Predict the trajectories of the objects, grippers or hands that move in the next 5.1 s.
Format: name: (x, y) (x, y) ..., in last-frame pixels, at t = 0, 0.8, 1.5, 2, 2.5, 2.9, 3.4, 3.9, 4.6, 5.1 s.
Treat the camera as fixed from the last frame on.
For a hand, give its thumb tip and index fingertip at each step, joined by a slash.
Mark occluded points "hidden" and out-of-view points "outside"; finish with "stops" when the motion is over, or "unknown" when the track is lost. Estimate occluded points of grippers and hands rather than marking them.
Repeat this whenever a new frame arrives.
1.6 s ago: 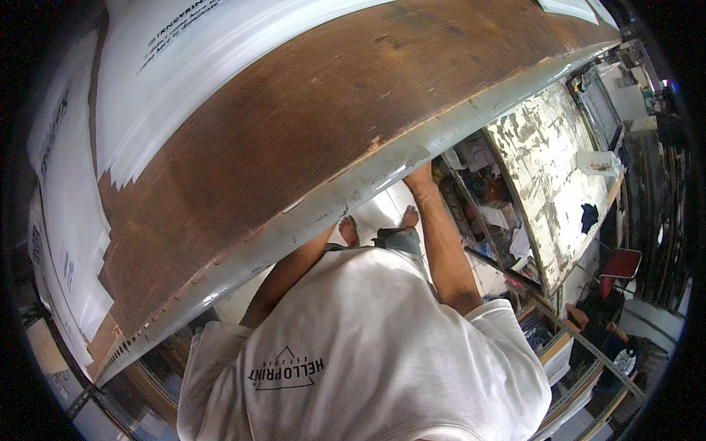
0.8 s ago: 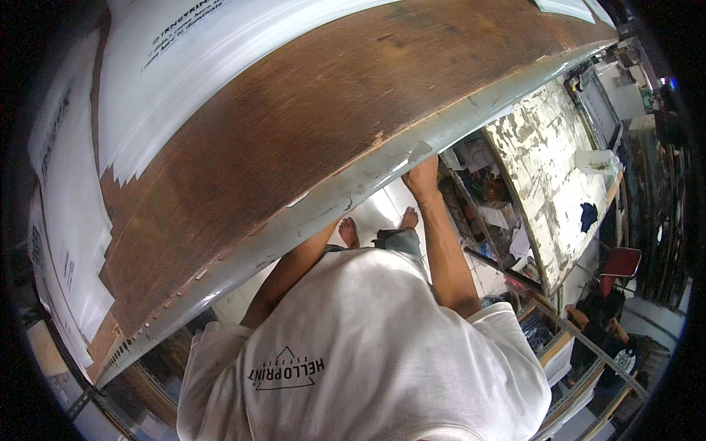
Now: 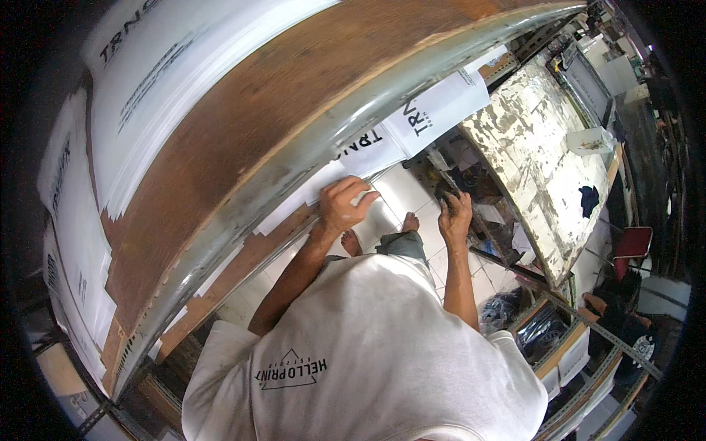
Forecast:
small dark rag: (448, 198) (503, 211) (535, 215) (568, 254) (562, 248) (557, 243) (545, 234) (548, 242) (546, 211) (519, 179)
translucent TRNOVR printed bag: hidden hidden hidden (343, 136) (325, 130) (418, 202) (549, 118) (515, 111) (534, 143) (533, 144)
translucent TRNOVR printed bag: (443, 106) (441, 94) (330, 141) (348, 133) stops
translucent TRNOVR printed bag: (355, 149) (323, 131) hidden hidden hidden hidden hidden hidden hidden hidden
left hand: (377, 198)/(369, 194) (380, 138)/(382, 148) (239, 186)/(249, 185) (329, 202)/(324, 205) (307, 175)/(304, 172) (404, 217)/(400, 213) (582, 141)/(580, 130) (510, 162)/(506, 165) (489, 170)/(493, 160) (490, 180)/(499, 163)
right hand: (442, 201)/(445, 193) (501, 214)/(502, 207) (535, 217)/(537, 211) (562, 255)/(566, 254) unknown

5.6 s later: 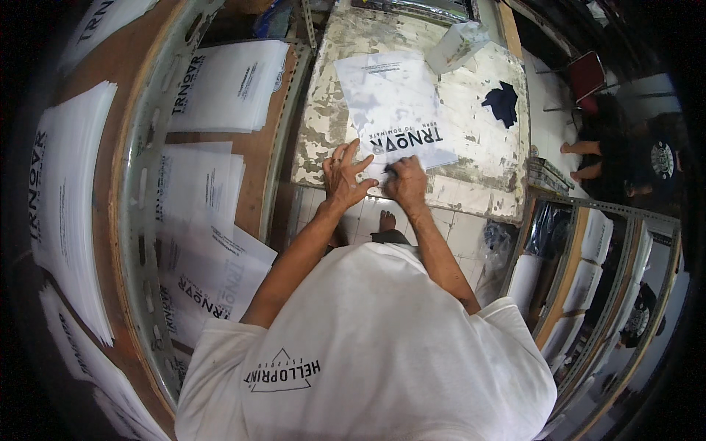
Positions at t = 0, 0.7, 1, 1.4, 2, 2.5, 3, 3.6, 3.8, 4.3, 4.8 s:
small dark rag: (390, 172) (409, 164) (406, 164) (406, 163) (403, 164) (418, 162) (444, 180) (394, 168) (379, 173) (384, 169) (406, 163)
right hand: (394, 173)/(394, 166) (406, 170)/(403, 163) (403, 171)/(401, 164) (403, 169)/(403, 165) (404, 169)/(400, 163) (419, 167)/(419, 163) (447, 183)/(447, 175) (396, 177)/(391, 171) (390, 179)/(382, 172) (386, 178)/(383, 172) (406, 174)/(402, 166)

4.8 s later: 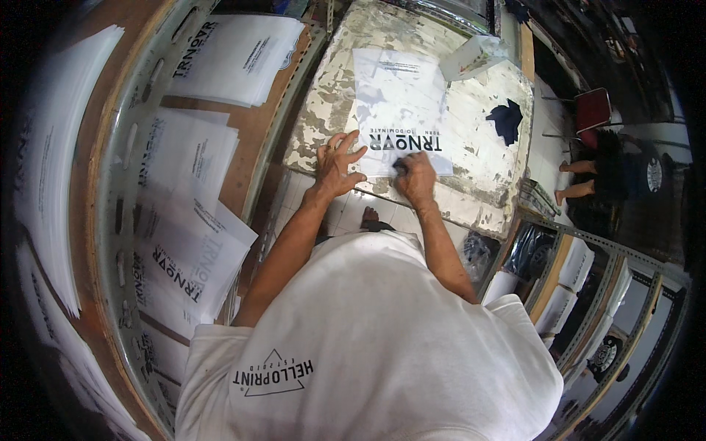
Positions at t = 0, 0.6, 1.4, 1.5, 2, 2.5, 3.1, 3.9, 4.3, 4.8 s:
small dark rag: (400, 164) (420, 166) (400, 168) (418, 167) (415, 167) (399, 167) (476, 189) (393, 163) (400, 165) (387, 159)
left hand: (362, 182)/(366, 153) (360, 180)/(365, 153) (360, 180)/(364, 152) (360, 181)/(364, 153) (359, 181)/(363, 152) (358, 181)/(362, 152) (350, 179)/(355, 140) (343, 176)/(350, 147) (344, 178)/(351, 148) (346, 176)/(356, 147)
right hand: (398, 175)/(396, 167) (415, 171)/(413, 164) (408, 174)/(405, 165) (418, 173)/(416, 164) (413, 172)/(412, 166) (401, 174)/(397, 168) (476, 191)/(479, 185) (403, 168)/(400, 164) (410, 171)/(405, 164) (389, 164)/(388, 158)

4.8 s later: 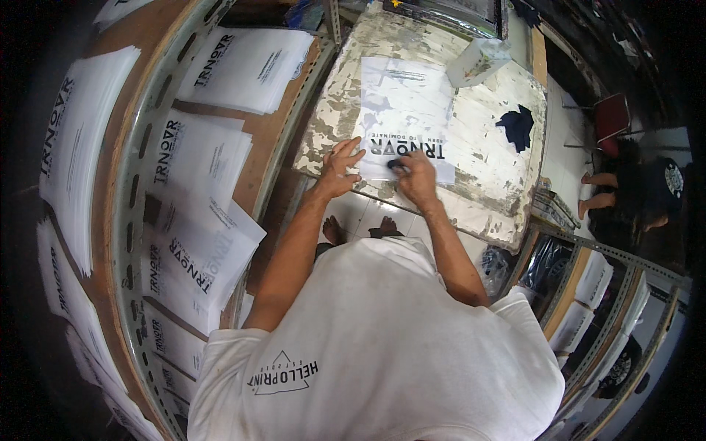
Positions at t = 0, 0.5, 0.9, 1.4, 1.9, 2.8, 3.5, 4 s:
small dark rag: (395, 165) (370, 173) (370, 172) (459, 182) (492, 203) (489, 205) (495, 203) (485, 230)
translucent TRNOVR printed bag: (406, 118) (407, 117) (406, 118) (407, 120) (403, 119) (392, 131) (384, 144) (249, 210)
left hand: (357, 182)/(366, 154) (361, 182)/(369, 156) (360, 181)/(368, 155) (354, 182)/(364, 156) (351, 181)/(337, 157) (364, 187)/(318, 197) (354, 193)/(351, 196) (193, 240)/(193, 237)
right hand: (397, 170)/(396, 165) (374, 183)/(373, 175) (377, 177)/(372, 173) (460, 185)/(459, 179) (492, 205)/(495, 200) (488, 205)/(490, 201) (494, 203)/(500, 199) (479, 231)/(488, 226)

